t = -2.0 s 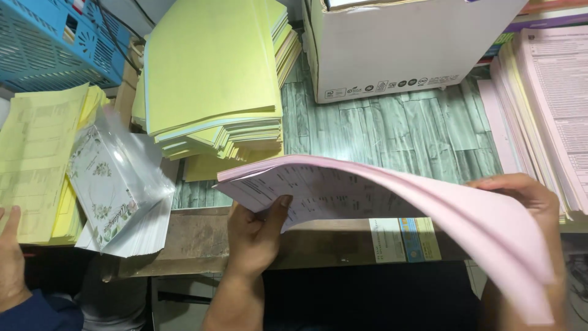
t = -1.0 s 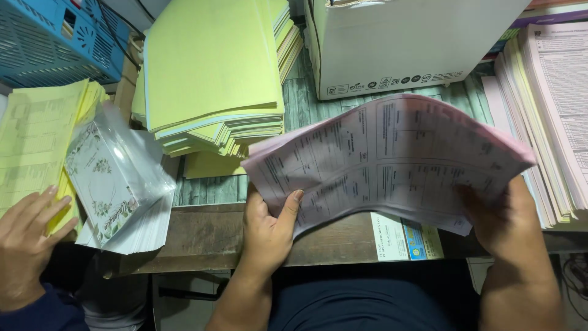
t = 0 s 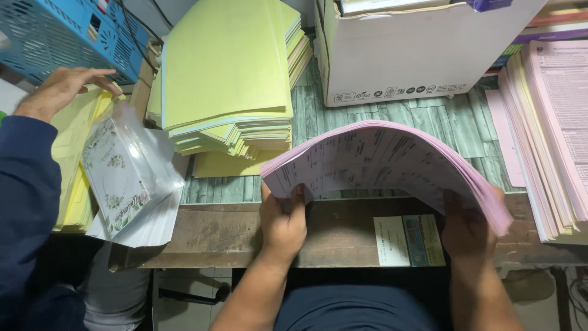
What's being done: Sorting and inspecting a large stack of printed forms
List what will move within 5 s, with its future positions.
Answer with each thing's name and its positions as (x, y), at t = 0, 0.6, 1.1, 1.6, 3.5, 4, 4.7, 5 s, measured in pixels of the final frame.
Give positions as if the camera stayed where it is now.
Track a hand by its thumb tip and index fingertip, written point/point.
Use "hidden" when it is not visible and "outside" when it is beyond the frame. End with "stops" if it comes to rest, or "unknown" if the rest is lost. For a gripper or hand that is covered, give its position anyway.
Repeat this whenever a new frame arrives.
bundle of pink printed forms: (379, 156) (387, 164) (386, 185) (417, 218) outside outside outside outside
left hand: (300, 188)/(285, 172) (298, 196)/(291, 184) (299, 204)/(296, 177) (370, 216)/(354, 137) outside/(577, 86) outside/(551, 79) outside/(542, 73) outside/(542, 72)
right hand: (453, 192)/(466, 183) (459, 200)/(477, 186) (476, 210)/(473, 182) (497, 183)/(457, 169) outside outside outside outside

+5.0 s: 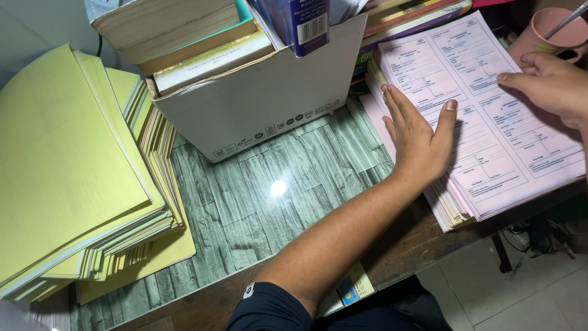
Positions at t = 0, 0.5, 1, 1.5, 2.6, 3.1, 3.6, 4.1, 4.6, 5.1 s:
bundle of pink printed forms: (478, 110) (475, 110) (416, 101) stops
bundle of yellow-backed white forms with two tables: (60, 165) (60, 165) (60, 165) (51, 162) (60, 150) (34, 141) (189, 285) (289, 272) (306, 229) (305, 212)
left hand: (451, 103)/(389, 87) (452, 104)/(394, 84) (351, 213)/(338, 167) (89, 241)/(57, 216) (27, 221)/(29, 189) (1, 260)/outside outside outside/(148, 308) outside (184, 303)/(181, 276)
right hand: (496, 79)/(512, 63) (494, 78)/(497, 69) unknown

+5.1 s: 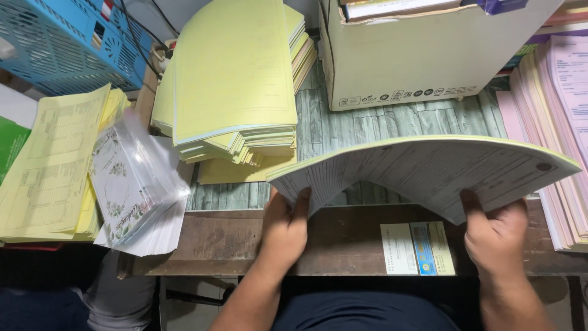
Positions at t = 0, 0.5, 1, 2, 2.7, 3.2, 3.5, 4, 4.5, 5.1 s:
bundle of yellow-backed white forms with two tables: (409, 170) (380, 200) (385, 207) (383, 188) (398, 163) (435, 165) (432, 152) (418, 152) (384, 147) (384, 147)
left hand: (304, 191)/(300, 174) (306, 203)/(309, 182) (315, 224)/(319, 195) (308, 203)/(307, 177) (311, 189)/(298, 168) (321, 194)/(312, 179) (330, 180)/(326, 159) (336, 178)/(311, 146) (240, 135)/(236, 98) (237, 128)/(233, 104)
right hand: (464, 191)/(470, 178) (455, 215)/(449, 189) (455, 246)/(451, 197) (473, 217)/(493, 180) (487, 192)/(507, 175) (476, 198)/(493, 185) (491, 183)/(500, 160) (481, 176)/(511, 146) (476, 175)/(486, 159) (477, 175)/(485, 161)

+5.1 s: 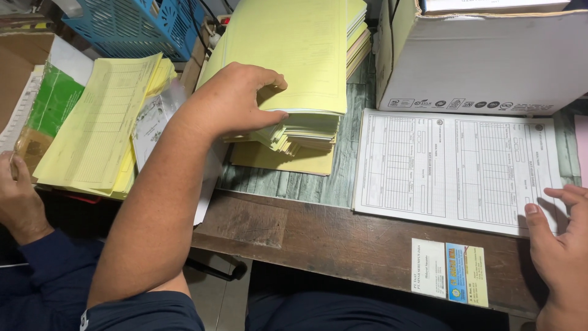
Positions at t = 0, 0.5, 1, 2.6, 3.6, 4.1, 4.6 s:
bundle of yellow-backed white forms with lined grid: (285, 53) (291, 51) (297, 37) (412, 251) (462, 231) (454, 272) (463, 250)
left hand: (283, 115)/(281, 90) (262, 68)/(266, 52) (262, 82)/(282, 62) outside/(310, 310) (317, 229)/(316, 207) (335, 247)/(310, 209) (335, 251)/(326, 239)
right hand: (535, 206)/(548, 192) (537, 206)/(550, 192) (535, 208)/(550, 192) (461, 263)/(451, 233) outside (549, 291)/(550, 270) (551, 282)/(556, 289)

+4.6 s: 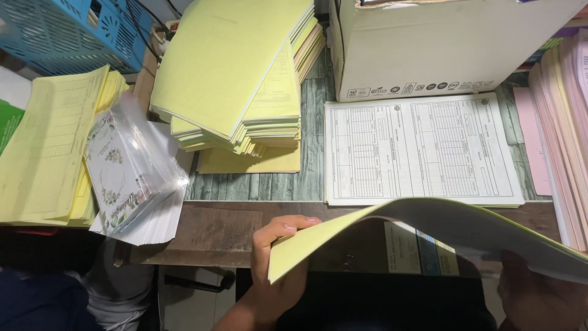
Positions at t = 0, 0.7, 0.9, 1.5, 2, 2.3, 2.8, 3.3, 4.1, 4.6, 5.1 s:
bundle of yellow-backed white forms with lined grid: (423, 225) (403, 200) (398, 143) (380, 200) (403, 241) (391, 259) (412, 234) (409, 210) (417, 212) (427, 149) (416, 149)
left hand: (303, 245)/(291, 234) (264, 225)/(270, 192) (299, 225)/(316, 193) (333, 250)/(325, 237) (319, 263)/(358, 243) (330, 267)/(356, 253) (295, 215)/(291, 209) (296, 231)/(293, 221) (303, 223)/(302, 209) (344, 151)/(341, 132) (359, 162)/(324, 122)
right hand: (507, 243)/(512, 249) (497, 226)/(506, 213) (470, 227)/(488, 198) (472, 249)/(491, 189) (484, 274)/(501, 228) (478, 272)/(454, 260) (494, 252)/(508, 245) (500, 254)/(525, 254) (491, 243)/(493, 223) (508, 151)/(532, 117) (484, 144)/(512, 123)

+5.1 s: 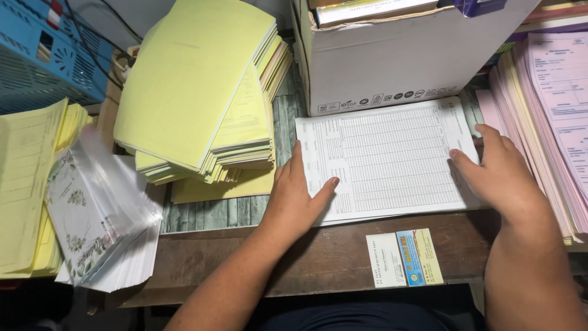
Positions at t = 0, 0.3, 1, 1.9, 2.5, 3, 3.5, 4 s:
right hand: (455, 151)/(479, 127) (451, 150)/(481, 122) (447, 149)/(472, 122) (455, 150)/(461, 123) (457, 148)/(463, 124) (460, 142)/(465, 124) (457, 142)/(461, 122) (468, 174)/(516, 91)

